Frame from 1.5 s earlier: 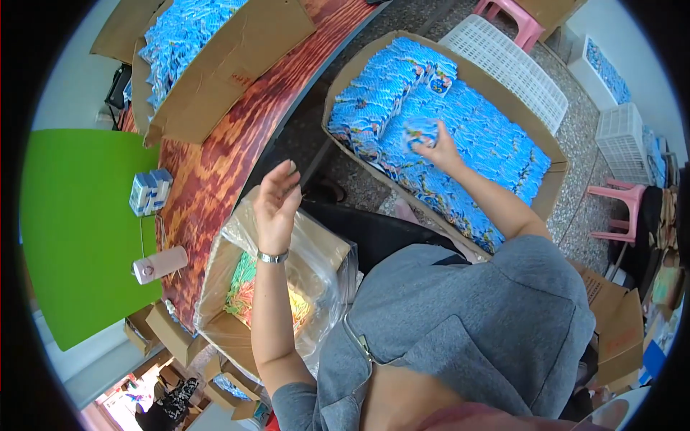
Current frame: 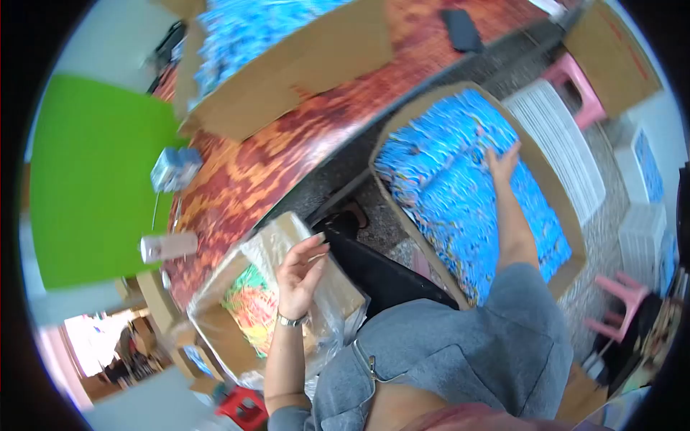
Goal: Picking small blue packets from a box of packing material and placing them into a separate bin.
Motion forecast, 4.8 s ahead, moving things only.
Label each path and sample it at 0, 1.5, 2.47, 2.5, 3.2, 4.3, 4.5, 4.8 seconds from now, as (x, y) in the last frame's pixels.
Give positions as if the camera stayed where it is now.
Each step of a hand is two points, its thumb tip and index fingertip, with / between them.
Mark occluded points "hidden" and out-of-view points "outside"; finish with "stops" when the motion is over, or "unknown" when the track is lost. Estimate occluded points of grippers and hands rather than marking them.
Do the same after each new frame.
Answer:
stack of blue and white packets: (166, 170) (176, 160) (242, 358) (243, 358) (229, 366) (299, 201) (295, 185) (293, 197)
left hand: (323, 263)/(316, 238) (288, 281)/(281, 272) (216, 352)/(211, 335) (217, 352)/(213, 337) (201, 378)/(208, 368) (248, 336)/(246, 314) (249, 333)/(247, 312) (257, 329)/(252, 309)
right hand: (491, 147)/(520, 140) (186, 160)/(171, 146) (255, 356)/(247, 349) (257, 355)/(251, 349) (246, 369)/(221, 371) (308, 200)/(302, 189) (316, 198)/(308, 183) (309, 197)/(303, 186)

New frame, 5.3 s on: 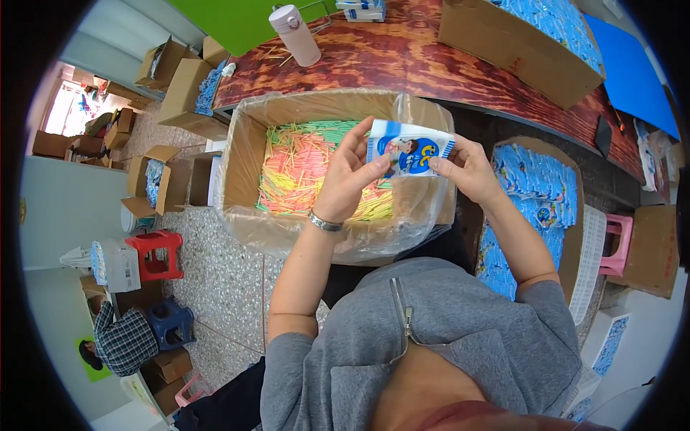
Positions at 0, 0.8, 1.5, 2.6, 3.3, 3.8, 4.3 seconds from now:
stack of blue and white packets: (411, 150) (414, 116) (381, 146) (353, 204) (315, 163) (322, 180) (326, 191)
left hand: (385, 158)/(367, 120) (393, 157)/(381, 133) (379, 148)/(353, 108) (297, 148)/(380, 118) (278, 175)/(303, 149) (279, 178)/(310, 150) (280, 182)/(321, 160)
right hand: (431, 163)/(425, 143) (442, 140)/(438, 128) (414, 162)/(414, 144) (368, 235)/(353, 206) (341, 184)/(341, 159) (327, 183)/(326, 174) (336, 174)/(337, 190)

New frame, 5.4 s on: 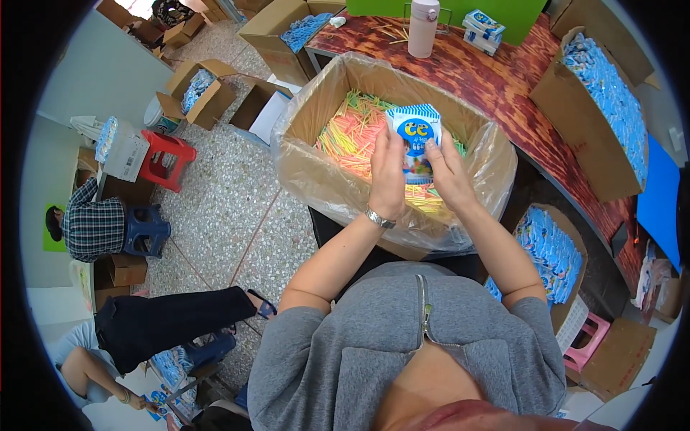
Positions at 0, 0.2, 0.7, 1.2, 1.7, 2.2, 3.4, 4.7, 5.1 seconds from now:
stack of blue and white packets: (416, 141) (418, 142) (415, 134) (423, 136) (424, 130) (428, 130) (416, 153) (412, 160) (401, 161)
left hand: (392, 134)/(406, 127) (410, 146)/(404, 125) (448, 188)/(414, 143) (433, 162)/(382, 121) (472, 216)/(445, 155) (444, 176)/(409, 121) (393, 132)/(414, 130) (383, 128)/(414, 131) (383, 118)/(417, 130)
right hand: (427, 141)/(426, 127) (426, 146)/(426, 131) (423, 150)/(426, 132) (427, 142)/(425, 129) (433, 139)/(430, 126) (430, 138)/(426, 127) (433, 151)/(429, 139) (435, 145)/(422, 147) (444, 131)/(426, 127)

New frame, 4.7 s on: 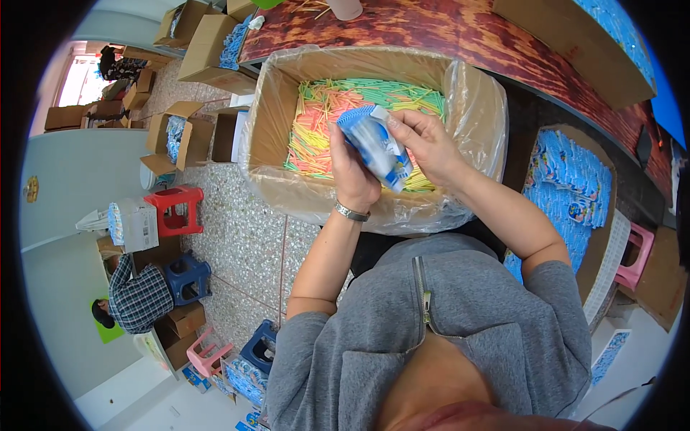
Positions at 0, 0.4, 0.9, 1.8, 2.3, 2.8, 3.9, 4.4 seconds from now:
stack of blue and white packets: (374, 147) (362, 152) (350, 87) (402, 117) (394, 118) (397, 123) (378, 124) (367, 132)
left hand: (328, 126)/(365, 112) (323, 116)/(367, 110) (269, 90)/(279, 90) (311, 140)/(311, 135) (323, 140)/(321, 136) (331, 142)/(327, 139) stops
right hand: (389, 122)/(378, 129) (392, 103)/(373, 105) (351, 81)/(340, 53) (403, 105)/(400, 92) (395, 92)/(395, 89) (394, 104)/(387, 101) (395, 127)/(400, 119) (403, 109)/(405, 90)

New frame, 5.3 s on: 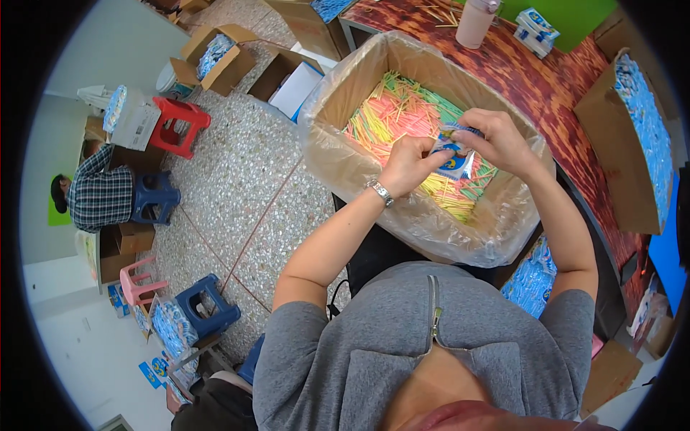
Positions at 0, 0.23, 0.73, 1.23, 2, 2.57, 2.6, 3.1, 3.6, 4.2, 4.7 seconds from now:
blue printed packet: (454, 148) (426, 119) (329, 106) (330, 108) (376, 95) (386, 88) (386, 89) (445, 111) (451, 107) stops
blue printed packet: hidden hidden hidden hidden hidden hidden hidden hidden (461, 148) (401, 91) (338, 101)
bunch of colored candy sticks: hidden hidden hidden (378, 93) (391, 75) hidden hidden hidden hidden hidden hidden
left hand: (448, 155)/(444, 159) (422, 140)/(408, 142) (339, 114)/(335, 123) (340, 117)/(336, 123) (377, 112)/(363, 115) (390, 109)/(380, 103) (394, 107)/(385, 101) (404, 115)/(398, 101) (404, 117)/(398, 104) (400, 100)/(401, 98) (343, 106)/(336, 118)
right hand: (457, 137)/(461, 130) (441, 113)/(436, 118) (370, 114)/(379, 107) (376, 100)/(381, 95) (400, 84)/(414, 75) (392, 93)/(380, 62) (394, 92)/(380, 61) (452, 100)/(449, 94) (467, 139)/(472, 132) (404, 80)/(402, 71) (380, 94)/(389, 91)

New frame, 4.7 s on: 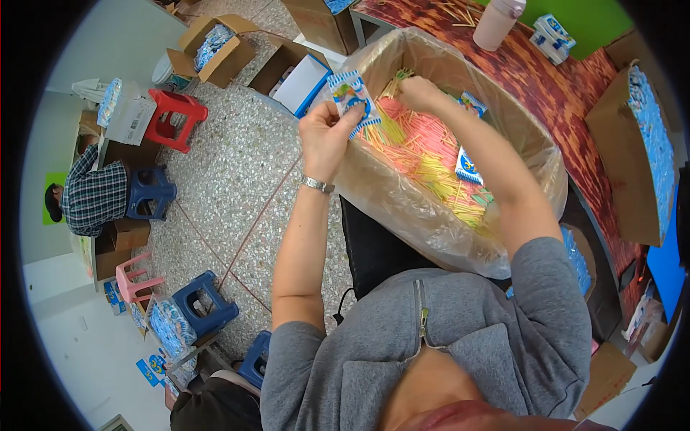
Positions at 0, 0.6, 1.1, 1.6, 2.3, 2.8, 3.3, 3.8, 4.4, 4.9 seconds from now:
blue printed packet: (354, 101) (354, 107) (357, 107) (357, 102) (368, 103) (377, 100) (383, 98) (401, 83) (392, 89) (396, 89)
bunch of colored candy sticks: hidden hidden hidden (392, 88) (404, 106) (403, 105) (402, 103) (429, 115) (431, 106) (432, 114)
left hand: (358, 106)/(350, 119) (360, 111)/(356, 117) (361, 113)/(357, 121) (362, 110)/(357, 116) (372, 110)/(365, 118) (380, 111)/(368, 117) (386, 106)/(375, 114) (405, 92)/(396, 101) (400, 95)/(399, 95) (400, 97)/(399, 94)
right hand: (393, 93)/(401, 90) (381, 93)/(398, 88) (389, 90)/(393, 91) (389, 78)/(387, 84) (405, 115)/(405, 117) (409, 127)/(410, 123) (407, 117)/(410, 116) (427, 124)/(426, 125) (428, 114)/(431, 120) (427, 120)/(430, 125)

